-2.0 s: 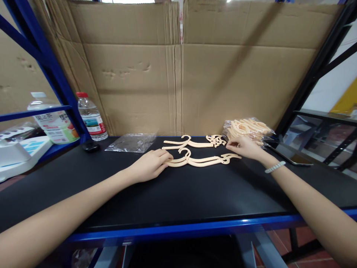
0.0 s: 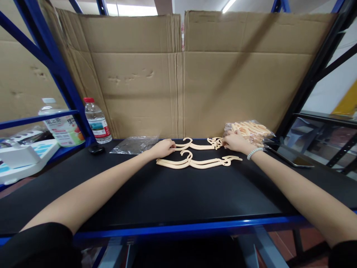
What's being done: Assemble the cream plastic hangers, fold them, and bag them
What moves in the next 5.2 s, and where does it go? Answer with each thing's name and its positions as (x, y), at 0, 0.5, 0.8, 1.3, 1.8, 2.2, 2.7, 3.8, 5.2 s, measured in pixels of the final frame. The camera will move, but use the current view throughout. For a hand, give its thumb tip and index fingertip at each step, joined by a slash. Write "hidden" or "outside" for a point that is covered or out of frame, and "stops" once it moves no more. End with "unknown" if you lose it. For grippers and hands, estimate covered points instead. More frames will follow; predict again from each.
cream plastic hanger: (189, 147) (189, 140) (188, 132) (187, 141) (186, 145) (187, 147) (188, 149) (188, 149) (191, 156)
cream hanger end piece: (221, 141) (222, 141) (225, 135) (224, 145) (229, 142) (227, 146) (225, 147) (232, 148) (227, 153)
left hand: (174, 150)/(175, 150) (174, 144)/(174, 144) (171, 142)/(171, 142) (170, 153)/(173, 149) (168, 155)/(171, 153) (168, 156)/(171, 155) (169, 156)/(172, 156) (168, 155)/(169, 157) (170, 161)/(172, 161)
right hand: (227, 145)/(225, 147) (225, 144)/(224, 147) (229, 130)/(226, 131) (224, 141)/(223, 142) (220, 151)/(220, 149) (219, 153)/(221, 154) (217, 155)/(222, 156) (233, 147)/(230, 145) (228, 155)/(226, 154)

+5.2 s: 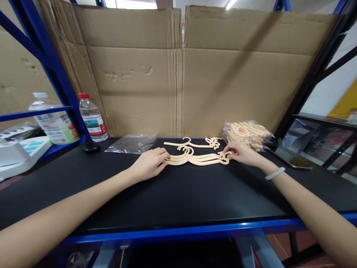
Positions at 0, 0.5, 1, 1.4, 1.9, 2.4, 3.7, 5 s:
cream hanger end piece: hidden hidden hidden hidden hidden (216, 142) (217, 141) (224, 137)
left hand: (167, 161)/(169, 161) (166, 161)/(169, 161) (165, 155)/(166, 156) (168, 163)/(170, 156) (164, 159)/(170, 157) (165, 162)/(171, 159) (169, 150)/(174, 146) (172, 146)/(173, 145)
right hand: (227, 155)/(224, 155) (230, 151)/(225, 153) (235, 149)/(228, 151) (234, 149)/(227, 150) (233, 149)/(227, 151) (224, 167)/(216, 149) (221, 143)/(216, 145) (223, 135)/(221, 134)

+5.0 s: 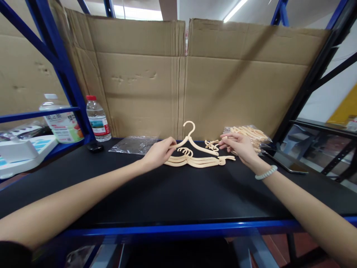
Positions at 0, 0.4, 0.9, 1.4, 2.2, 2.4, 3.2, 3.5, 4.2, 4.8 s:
cream plastic hanger: (189, 138) (186, 145) (187, 151) (187, 155) (187, 155) (186, 152) (186, 152) (187, 166) (187, 162) (187, 160)
cream hanger end piece: (223, 140) (219, 139) (230, 147) (223, 151) (223, 150) (224, 150) (228, 154) (226, 167) (225, 164) (224, 162)
left hand: (174, 148)/(175, 147) (174, 159)/(176, 157) (174, 162)/(175, 161) (173, 163)/(174, 162) (173, 163)/(175, 162) (174, 162)/(176, 161) (167, 159)/(169, 161) (167, 170)/(170, 172) (167, 162)/(171, 164) (166, 160)/(171, 161)
right hand: (222, 138)/(221, 137) (221, 149)/(223, 146) (218, 154)/(219, 152) (216, 159)/(219, 161) (213, 160)/(218, 160) (213, 158)/(218, 159) (228, 151)/(227, 150) (228, 167)/(227, 165) (226, 163)/(226, 163) (225, 160)/(225, 160)

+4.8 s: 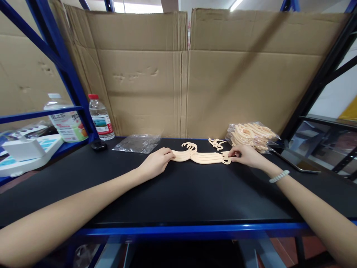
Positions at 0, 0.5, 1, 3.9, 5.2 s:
left hand: (169, 158)/(174, 160) (178, 170)/(180, 174) stops
right hand: (230, 158)/(230, 158) (236, 152)/(230, 154) (239, 151)/(232, 152) (312, 148)/(316, 159) (220, 148)/(219, 149)

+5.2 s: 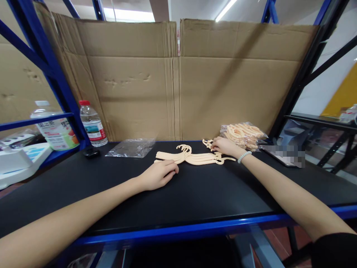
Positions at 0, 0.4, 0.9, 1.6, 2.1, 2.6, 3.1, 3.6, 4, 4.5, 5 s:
cream plastic hanger: (185, 160) (185, 160) (185, 160) (187, 159) (202, 143) (202, 144) (201, 144) (199, 148) stops
cream hanger end piece: (225, 160) (225, 160) (225, 160) (232, 165) hidden hidden hidden hidden (235, 153) (236, 154) (237, 156)
cream hanger end piece: (212, 146) (219, 140) (180, 148) (159, 152) (147, 144) (153, 146) (153, 146) (151, 148) (149, 146) (153, 146) (153, 146)
left hand: (174, 172)/(177, 176) (174, 172)/(177, 176) (186, 172)/(186, 164) (173, 156)/(167, 158) (166, 149)/(162, 150) (168, 154)/(164, 155) (168, 154)/(163, 155) (167, 160)/(159, 156) (165, 155)/(157, 152) (167, 154)/(159, 155) (166, 155)/(159, 155)
right hand: (213, 149)/(212, 150) (221, 139)/(220, 142) (190, 160)/(193, 158) (194, 163)/(198, 165) (205, 146)/(208, 152) (206, 145)/(207, 153) (205, 147)/(205, 152) (201, 150)/(202, 158) stops

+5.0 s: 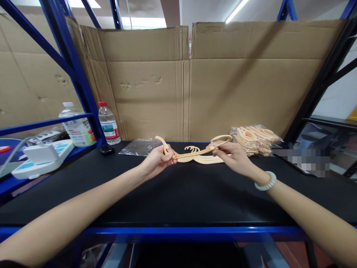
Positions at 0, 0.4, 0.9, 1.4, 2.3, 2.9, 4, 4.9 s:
cream plastic hanger: (211, 147) (211, 144) (209, 152) (203, 169) (202, 173) stops
cream plastic hanger: (194, 159) (194, 159) (194, 159) (194, 159) (194, 159) (194, 159) (208, 139) (212, 143)
cream hanger end piece: (253, 159) (254, 160) (263, 173) (255, 173) (250, 175) stops
cream hanger end piece: (165, 145) (158, 148) (164, 168) (156, 171) stops
cream hanger end piece: (220, 144) (220, 144) (220, 144) (220, 144) (224, 143) (188, 165) (162, 143) (166, 143)
left hand: (177, 155)/(170, 155) (178, 155)/(169, 154) (200, 206)/(204, 203) (194, 199)/(200, 184) (195, 193)/(199, 185) (194, 168)/(191, 169) (177, 150)/(174, 150) (176, 152)/(173, 152)
right hand: (213, 150)/(212, 157) (212, 148)/(213, 155) (207, 153)/(209, 157) (203, 173)/(204, 176) (226, 142)/(222, 143) (197, 165)/(196, 166) (216, 149)/(213, 146) (218, 150)/(215, 149)

